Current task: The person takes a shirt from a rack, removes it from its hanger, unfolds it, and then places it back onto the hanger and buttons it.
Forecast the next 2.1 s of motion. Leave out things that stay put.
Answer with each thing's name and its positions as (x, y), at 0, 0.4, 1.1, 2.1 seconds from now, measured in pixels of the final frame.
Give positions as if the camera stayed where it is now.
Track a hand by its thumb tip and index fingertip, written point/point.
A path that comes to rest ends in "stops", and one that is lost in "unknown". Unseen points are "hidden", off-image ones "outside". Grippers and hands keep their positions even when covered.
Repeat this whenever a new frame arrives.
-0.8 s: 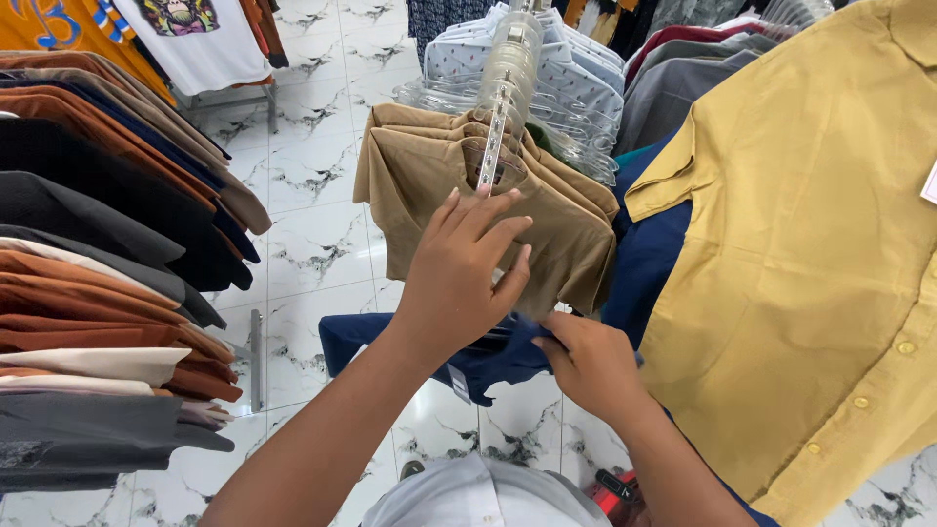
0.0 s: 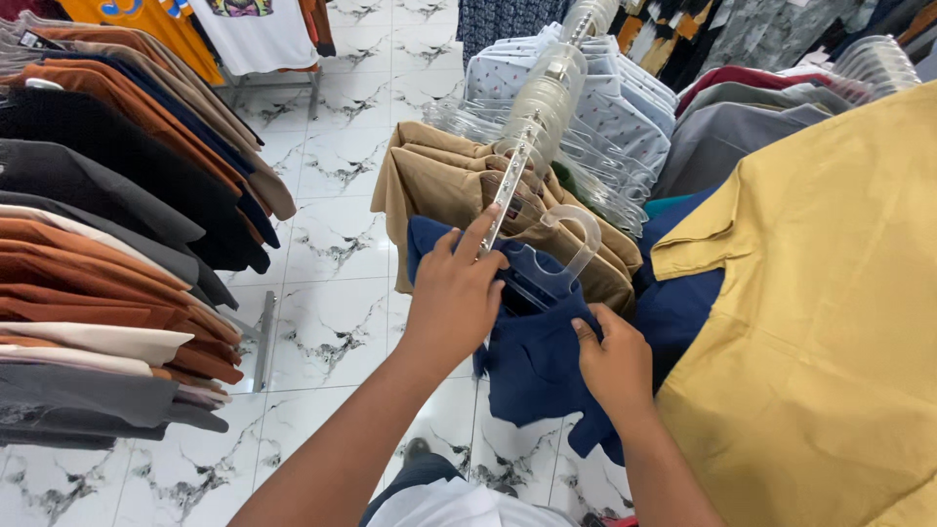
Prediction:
navy blue shirt on clear hanger: (527, 337) (496, 268) (484, 267) (497, 278)
left hand: (495, 284)/(496, 269) (520, 299)/(518, 286) (443, 207)/(443, 200) (333, 237)/(323, 232)
right hand: (578, 316)/(579, 310) (568, 261)/(564, 257) (544, 264)/(546, 266) (546, 389)/(552, 401)

